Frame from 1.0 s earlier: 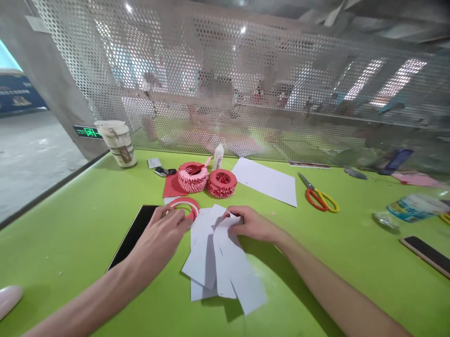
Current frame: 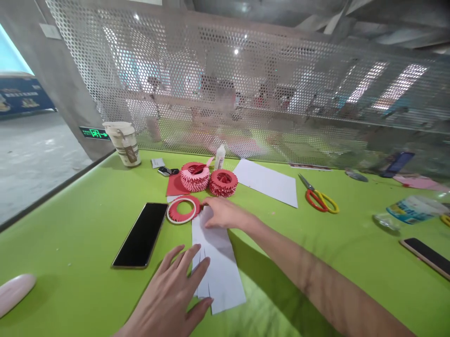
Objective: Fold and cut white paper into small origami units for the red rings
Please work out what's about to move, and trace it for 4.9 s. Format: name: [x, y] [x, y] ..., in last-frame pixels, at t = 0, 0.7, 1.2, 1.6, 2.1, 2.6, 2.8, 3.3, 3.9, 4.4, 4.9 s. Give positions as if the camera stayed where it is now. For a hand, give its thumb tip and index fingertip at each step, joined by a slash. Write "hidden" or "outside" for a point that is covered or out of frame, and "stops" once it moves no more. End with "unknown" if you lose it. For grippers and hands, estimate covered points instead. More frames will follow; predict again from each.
stack of white paper strips: [217, 258] [234, 234] [230, 236] [227, 236] [230, 233] [229, 241] [228, 237] [230, 242] [229, 235] [229, 234] [238, 234]
left hand: [201, 293]/[212, 264] [212, 234]/[218, 219] [217, 244]/[217, 223] [193, 208]/[204, 220] [213, 238]/[211, 239] [213, 239]/[210, 246] [212, 235]/[207, 255] [201, 237]/[215, 227] [209, 240]/[224, 229] [213, 217]/[215, 217] [228, 236]/[231, 232]
right hand: [205, 227]/[201, 210] [256, 228]/[262, 222] [252, 237]/[252, 234] [253, 242]/[252, 222] [253, 236]/[256, 239] [262, 239]/[252, 238] [260, 235]/[249, 235] [264, 238]/[250, 237] [250, 237]/[243, 231] [253, 237]/[250, 229] [256, 235]/[253, 235]

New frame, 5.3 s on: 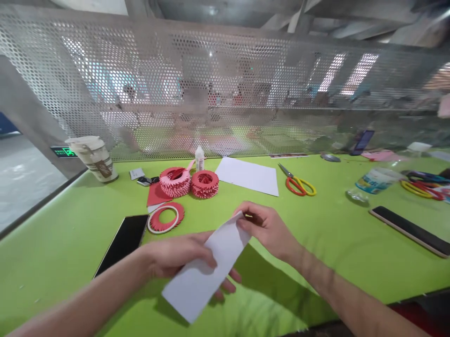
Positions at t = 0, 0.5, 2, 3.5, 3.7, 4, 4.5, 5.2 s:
stack of white paper strips: [209, 266] [210, 251] [210, 238] [236, 304] [229, 292] [216, 276] [215, 279] [215, 283]
left hand: [223, 271]/[232, 255] [212, 268]/[208, 270] [188, 242]/[193, 239] [212, 277]/[203, 290] [208, 276]/[198, 290] [204, 281]/[205, 276] [206, 277]/[207, 276] [204, 273]/[203, 270]
right hand: [235, 219]/[235, 222] [239, 216]/[234, 222] [235, 231]/[229, 236] [204, 273]/[205, 260] unknown

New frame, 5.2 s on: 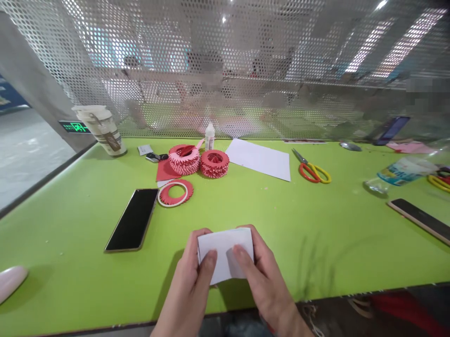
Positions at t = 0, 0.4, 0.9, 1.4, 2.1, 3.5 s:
stack of white paper strips: [225, 254] [221, 254] [218, 258] [216, 261] [203, 295] [224, 279]
left hand: [215, 244]/[212, 242] [214, 243]/[210, 242] [213, 242]/[207, 243] [201, 245]/[199, 252] [209, 247]/[198, 270] [217, 268]/[205, 291]
right hand: [233, 243]/[229, 245] [234, 238]/[228, 253] [235, 236]/[235, 262] [235, 239]/[242, 266] [225, 265]/[241, 285] [226, 263]/[234, 274]

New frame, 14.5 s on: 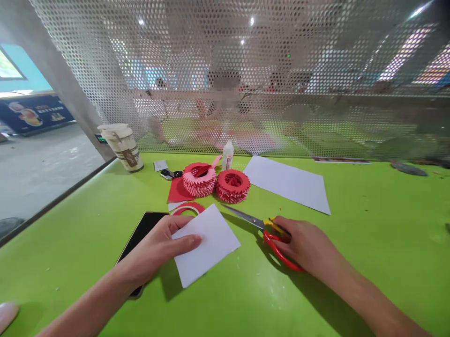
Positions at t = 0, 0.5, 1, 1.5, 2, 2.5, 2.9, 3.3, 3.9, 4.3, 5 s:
stack of white paper strips: [205, 244] [214, 264] [232, 257] [230, 255] [233, 269] [229, 286] [234, 264] [239, 268] [241, 279] [241, 275] [237, 271]
left hand: [205, 245]/[208, 237] [213, 257]/[202, 271] [215, 257]/[217, 261] [215, 256]/[217, 264] [215, 273]/[194, 286] [229, 276]/[204, 289] [230, 251]/[218, 279] [233, 258]/[231, 271] [224, 263]/[229, 272] [233, 268]/[230, 271] [235, 263]/[232, 245]
right hand: [273, 235]/[280, 239] [271, 232]/[274, 233] [249, 256]/[248, 265] [245, 256]/[244, 264] [246, 256]/[259, 277] [239, 264]/[253, 277] [243, 260]/[236, 254] [245, 261]/[239, 251] [257, 260]/[249, 268] [256, 259]/[247, 270] [236, 256]/[235, 270]

